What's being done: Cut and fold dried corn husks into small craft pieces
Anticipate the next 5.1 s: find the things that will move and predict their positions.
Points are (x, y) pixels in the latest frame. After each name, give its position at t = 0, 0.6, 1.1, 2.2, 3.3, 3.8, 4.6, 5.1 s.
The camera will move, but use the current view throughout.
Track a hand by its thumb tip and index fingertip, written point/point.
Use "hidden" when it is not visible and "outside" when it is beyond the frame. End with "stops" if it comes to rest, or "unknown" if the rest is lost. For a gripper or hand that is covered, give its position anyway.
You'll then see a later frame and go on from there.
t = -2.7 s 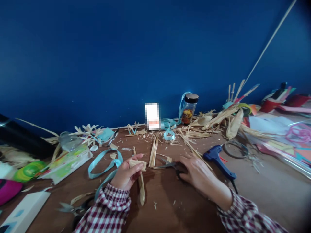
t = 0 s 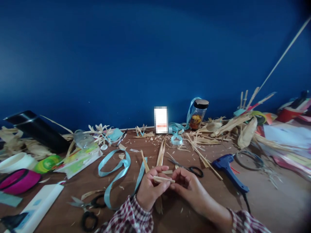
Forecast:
wide rectangular corn husk piece: (163, 180) (170, 191) (169, 190) (170, 188) (170, 188) (172, 185) (172, 191) (171, 197)
thin corn husk sliver: hidden hidden hidden hidden hidden (164, 173) (154, 168) (146, 154)
left hand: (171, 180)/(167, 168) (173, 186)/(174, 176) (171, 182)/(170, 180) (166, 177)/(165, 179) (166, 175)/(166, 178) (161, 169)/(160, 171) (156, 167)/(153, 159) (150, 156)/(146, 152)
right hand: (170, 185)/(173, 182) (174, 179)/(173, 177) (172, 179)/(173, 179) (174, 181)/(177, 185) (173, 179)/(177, 186) (175, 176)/(179, 183) (173, 183)/(176, 190) (172, 191)/(176, 196)

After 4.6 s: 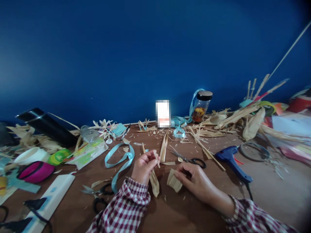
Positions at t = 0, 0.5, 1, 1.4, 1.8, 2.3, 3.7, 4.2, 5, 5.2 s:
wide rectangular corn husk piece: (174, 181) (173, 186) (174, 186) (175, 182) (175, 169) (175, 159) (174, 162) stops
thin corn husk sliver: (157, 159) (149, 147) (154, 140) (150, 142) stops
left hand: (158, 159)/(155, 152) (152, 148)/(148, 145) (155, 144)/(152, 138) (151, 139)/(151, 137) (155, 149)/(156, 148) (172, 164)/(172, 162) (173, 169)/(169, 170) (174, 166)/(169, 168) (170, 165)/(166, 164) (171, 167)/(172, 166)
right hand: (175, 173)/(178, 179) (174, 180)/(178, 185) (175, 180)/(177, 184) (176, 174)/(177, 180) (182, 164)/(181, 167) (183, 163)/(182, 160) (179, 164)/(182, 167) (179, 163)/(183, 166) (181, 160)/(188, 158) (181, 161)/(188, 159)

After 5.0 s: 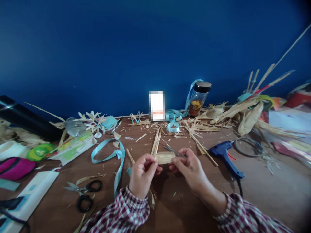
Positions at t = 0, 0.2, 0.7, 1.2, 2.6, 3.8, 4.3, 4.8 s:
wide rectangular corn husk piece: (165, 158) (166, 158) (161, 161) (166, 161) (168, 160) (160, 169) (139, 151) (146, 155)
left hand: (160, 162)/(156, 161) (162, 164)/(163, 163) (161, 162)/(150, 155) (163, 163)/(157, 156) (164, 172)/(170, 163) (163, 168)/(165, 172) (140, 150)/(140, 150) (147, 153)/(147, 153)
right hand: (172, 157)/(180, 154) (173, 158)/(180, 155) (173, 158)/(174, 154) (171, 161)/(178, 156) (175, 162)/(178, 156) (169, 170)/(173, 176) (186, 152)/(188, 155) unknown

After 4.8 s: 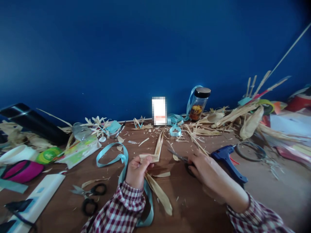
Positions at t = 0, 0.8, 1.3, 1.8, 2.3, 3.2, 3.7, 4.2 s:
large black-handled scissors: (177, 158) (181, 163) (177, 167) (175, 176) stops
left hand: (150, 157)/(150, 157) (149, 155)/(148, 155) (147, 154)/(147, 155) (146, 154)/(145, 155) (151, 157)/(150, 159) (152, 158)/(150, 160) (150, 158)/(149, 162) (151, 159)/(148, 164)

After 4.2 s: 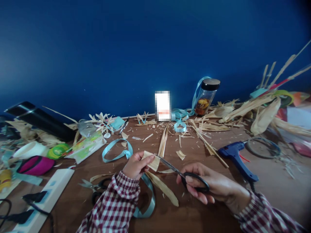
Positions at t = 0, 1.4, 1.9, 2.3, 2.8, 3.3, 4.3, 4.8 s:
large black-handled scissors: (183, 175) (184, 176) (183, 175) (182, 175) (183, 176) (195, 157) (188, 161) (191, 155)
wide rectangular corn husk piece: (152, 161) (151, 161) (149, 161) (149, 161) (149, 160) (147, 152) (153, 161) (166, 170)
left hand: (155, 156)/(153, 160) (155, 157)/(151, 161) (155, 157)/(151, 161) (155, 156)/(151, 161) (153, 155)/(149, 159) (149, 151)/(147, 149) (155, 158)/(157, 153) (170, 173)/(170, 160)
right hand: (184, 177)/(179, 183) (184, 175)/(180, 184) (184, 175)/(180, 184) (183, 176)/(180, 184) (184, 179)/(180, 183) (201, 164)/(193, 152) (196, 156)/(197, 158) (175, 175)/(179, 184)

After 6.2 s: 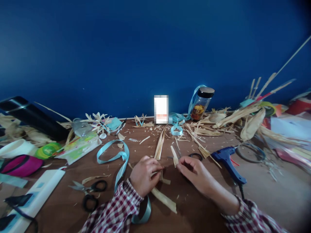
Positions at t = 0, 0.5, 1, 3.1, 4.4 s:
wide rectangular corn husk piece: (160, 174) (165, 182) stops
narrow corn husk piece: (174, 156) (164, 169) (164, 168) (170, 158) (172, 169)
left hand: (160, 172)/(165, 170) (169, 174)/(168, 173) (158, 161)/(161, 161) (159, 150)/(158, 145) (169, 169)/(174, 165)
right hand: (177, 165)/(180, 171) (172, 178)/(173, 183) (171, 178)/(170, 182) (179, 160)/(177, 164) (174, 168)/(177, 171)

